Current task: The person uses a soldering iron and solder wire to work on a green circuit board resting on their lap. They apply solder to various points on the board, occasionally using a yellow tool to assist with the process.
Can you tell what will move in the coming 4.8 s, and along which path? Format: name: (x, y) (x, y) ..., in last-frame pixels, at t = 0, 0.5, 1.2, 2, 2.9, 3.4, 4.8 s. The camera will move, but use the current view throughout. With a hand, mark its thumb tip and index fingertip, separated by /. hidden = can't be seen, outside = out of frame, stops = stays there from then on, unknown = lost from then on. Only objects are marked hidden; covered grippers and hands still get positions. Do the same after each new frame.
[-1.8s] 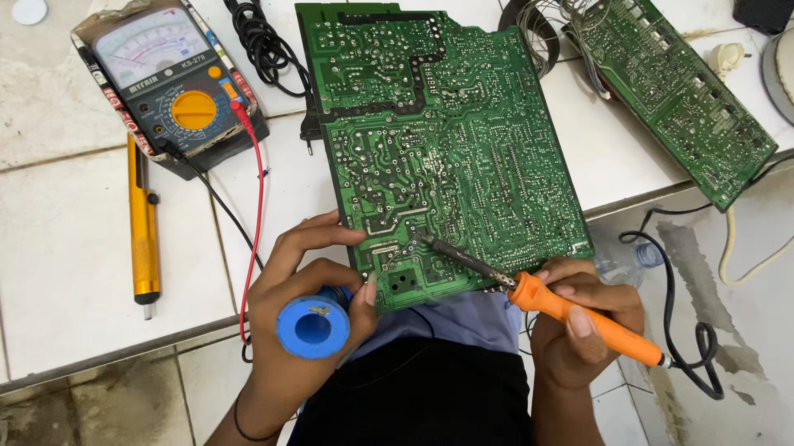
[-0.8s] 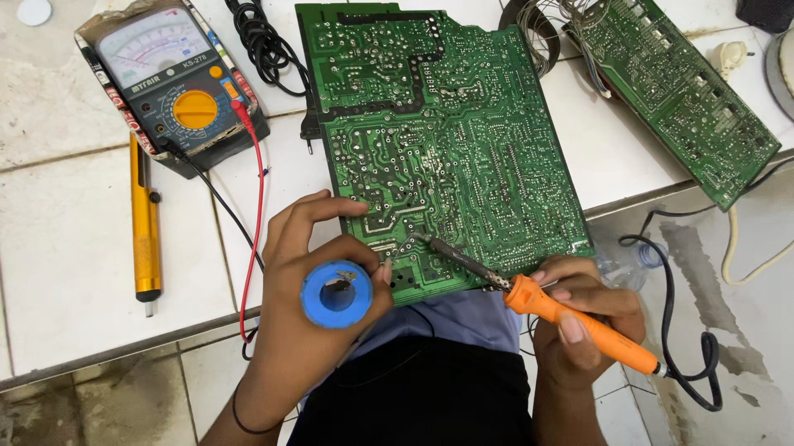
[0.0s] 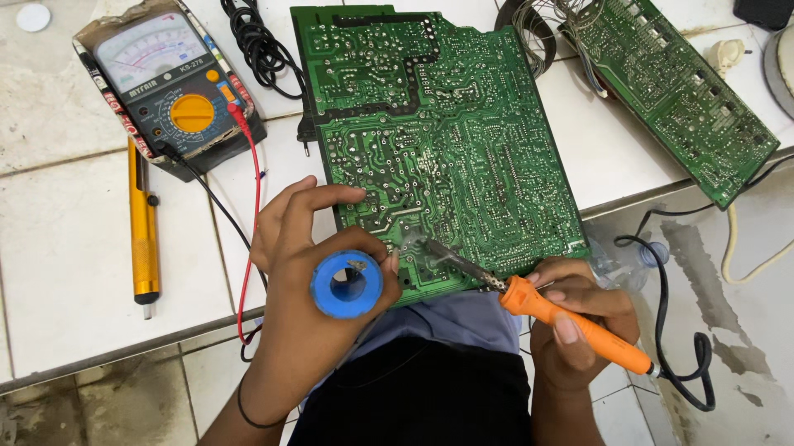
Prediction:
orange soldering iron: (536, 305) (536, 305) (565, 295) (555, 293) (539, 167) (525, 185) (529, 238)
blue solder wire spool: (347, 284) (354, 279) (297, 271) (288, 257) (293, 253) stops
left hand: (393, 262)/(385, 274) (399, 256)/(391, 269) (349, 223)/(342, 233) (333, 211)/(325, 223) (331, 210)/(330, 220) stops
right hand: (561, 318)/(566, 307) (560, 318)/(562, 307) (595, 306)/(586, 291) (580, 304)/(590, 298) (556, 141)/(559, 156) (547, 156)/(545, 175) (531, 220)/(539, 241)

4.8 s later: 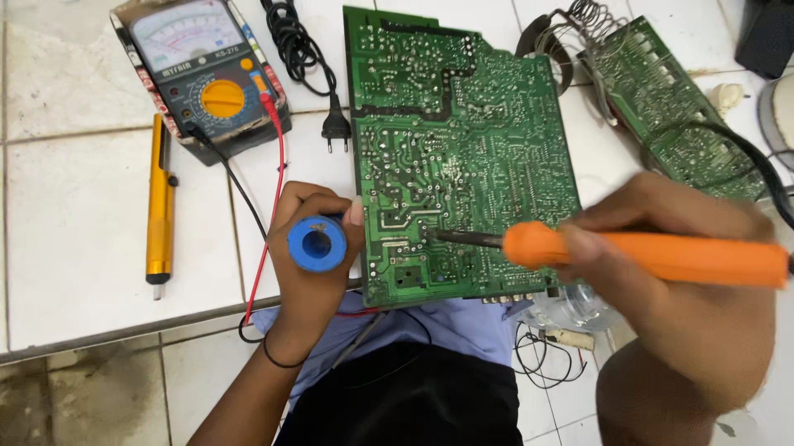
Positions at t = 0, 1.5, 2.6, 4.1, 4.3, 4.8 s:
orange soldering iron: (558, 247) (689, 241) (602, 380) (632, 326) (595, 292) (546, 298)
blue solder wire spool: (318, 243) (277, 308) (441, 436) (336, 344) (322, 318) (334, 313)
left hand: (361, 206)/(357, 218) (317, 246)/(318, 256) (467, 405)/(471, 403) (380, 314)/(379, 305) (372, 300)/(365, 295) (380, 291)/(373, 286)
right hand: (563, 229)/(566, 250) (711, 326)/(703, 295) (555, 430)/(541, 422) (654, 372)/(671, 328) (629, 316)/(619, 294) (574, 313)/(566, 293)

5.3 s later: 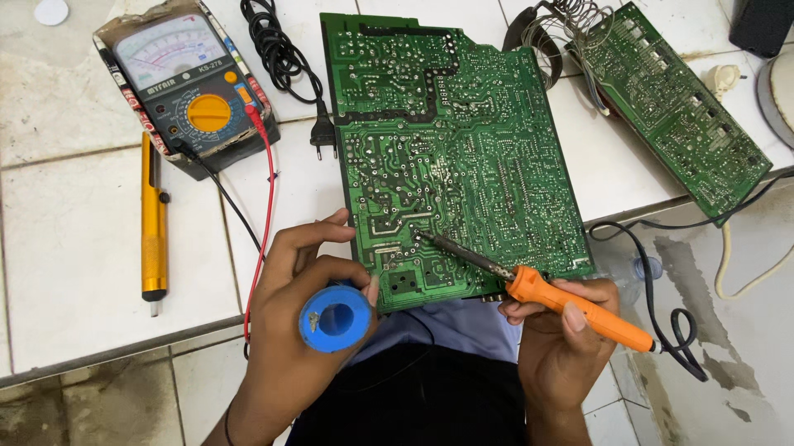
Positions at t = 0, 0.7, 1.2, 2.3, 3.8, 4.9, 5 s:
orange soldering iron: (541, 292) (545, 299) (545, 301) (549, 318) (547, 319) (540, 320) (537, 321)
left hand: (374, 288)/(372, 288) (374, 298)/(370, 294) (378, 309)/(374, 303) (374, 314)/(373, 308) (382, 302)/(375, 303) (376, 310)/(371, 302) (375, 311)/(369, 305)
right hand: (566, 308)/(561, 287) (574, 312)/(568, 294) (576, 316)/(567, 294) (576, 333)/(576, 315) (575, 334)/(573, 315) (565, 340)/(568, 318) (568, 341)/(568, 321)

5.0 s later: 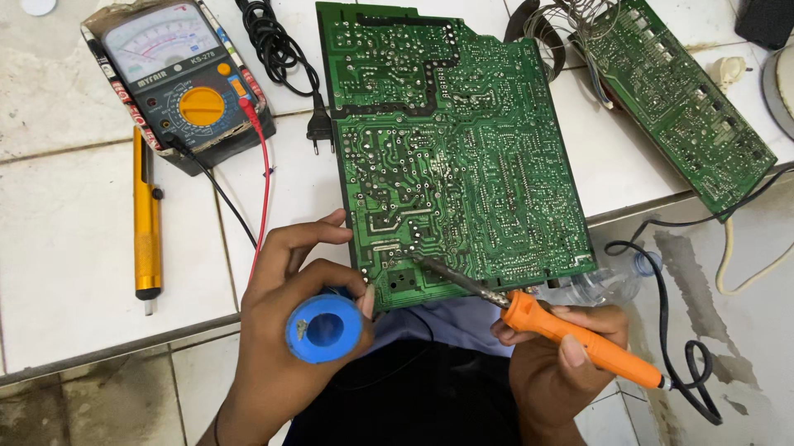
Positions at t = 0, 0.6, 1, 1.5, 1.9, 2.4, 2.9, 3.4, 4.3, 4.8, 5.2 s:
orange soldering iron: (538, 320) (543, 322) (542, 304) (542, 287) (533, 258) (513, 231) (498, 224) (501, 226) (501, 227) (513, 238) (713, 244)
blue solder wire spool: (324, 327) (339, 323) (346, 308) (362, 289) (370, 282) (295, 249) (300, 260) (305, 262) (306, 263) (305, 263) (319, 281)
left hand: (374, 310)/(367, 304) (378, 314)/(377, 303) (385, 304)/(379, 290) (384, 296)/(383, 269) (382, 282)/(383, 267) (345, 226)/(338, 227) (341, 225)/(332, 228) (343, 226)/(332, 229) (341, 225)/(330, 227) (342, 227)/(333, 228) (354, 250)/(340, 243)
right hand: (569, 341)/(569, 319) (565, 339)/(577, 316) (557, 307)/(573, 293) (549, 285)/(568, 274) (522, 253)/(535, 240) (491, 229)/(503, 224) (473, 221)/(496, 222) (475, 224)/(494, 222) (479, 221)/(494, 225) (493, 229)/(503, 228) (740, 291)/(697, 291)

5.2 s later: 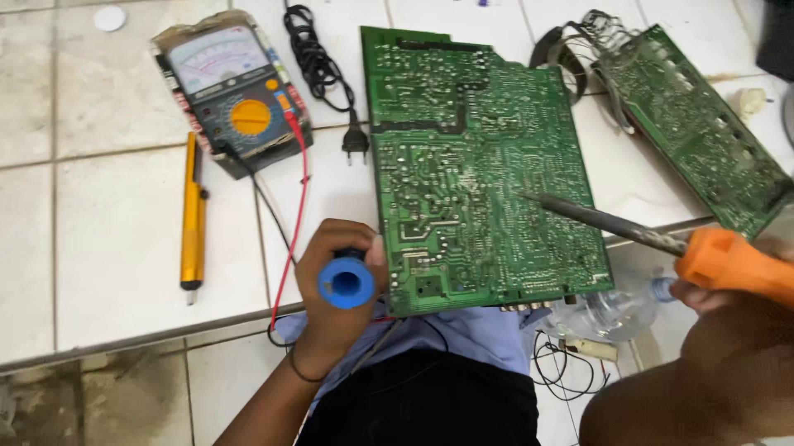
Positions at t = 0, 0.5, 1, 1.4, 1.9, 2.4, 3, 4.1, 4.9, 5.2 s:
orange soldering iron: (726, 263) (641, 236) (617, 388) (603, 377) (620, 374) (630, 369) (721, 305) (569, 317) (670, 336) (583, 366)
blue solder wire spool: (346, 280) (372, 277) (456, 435) (486, 416) (504, 431) (462, 418) (377, 359) (409, 372) (334, 278) (359, 293)
large green circuit board: (481, 177) (481, 158) (477, 152) stops
left hand: (379, 253)/(367, 245) (402, 235)/(398, 235) (529, 443)/(525, 425) (552, 443)/(535, 387) outside/(505, 410) (521, 409)/(520, 388) (438, 334)/(435, 328) (492, 378)/(460, 350) (396, 264)/(371, 259) (414, 261)/(390, 263)
right hand: (753, 308)/(710, 309) (642, 281)/(667, 252) (520, 438)/(575, 440) (541, 399)/(576, 429) (551, 403)/(597, 436) (569, 399)/(606, 432) (684, 341)/(708, 368) (537, 364)/(571, 385) (677, 382)/(695, 358) (537, 379)/(537, 375)

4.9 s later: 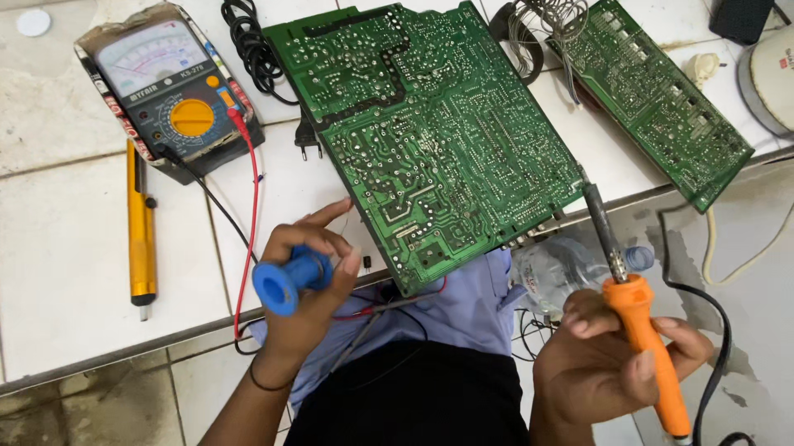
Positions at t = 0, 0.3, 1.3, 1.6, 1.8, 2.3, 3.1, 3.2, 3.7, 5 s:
orange soldering iron: (633, 310) (558, 345) (516, 332) (531, 337) (520, 332) (593, 325) (637, 309) (611, 296) (670, 317) (619, 354)
blue solder wire spool: (290, 280) (318, 293) (327, 292) (321, 289) (312, 286) (285, 270) (300, 281) (278, 268) (268, 342) (434, 400)
left hand: (356, 260)/(328, 257) (375, 255)/(348, 260) (386, 255)/(363, 258) (382, 252)/(358, 253) (371, 249)/(346, 249) (339, 232)/(314, 233) (354, 238)/(331, 242) (341, 235)/(316, 233) (342, 295)/(327, 294) (489, 402)/(493, 376)
right hand: (640, 355)/(658, 329) (515, 361)/(514, 358) (530, 363)/(541, 342) (547, 371)/(560, 348) (537, 367)/(547, 342) (635, 351)/(622, 331) (676, 334)/(668, 313) (649, 327)/(652, 308) (662, 366)/(675, 347) (571, 362)/(619, 391)

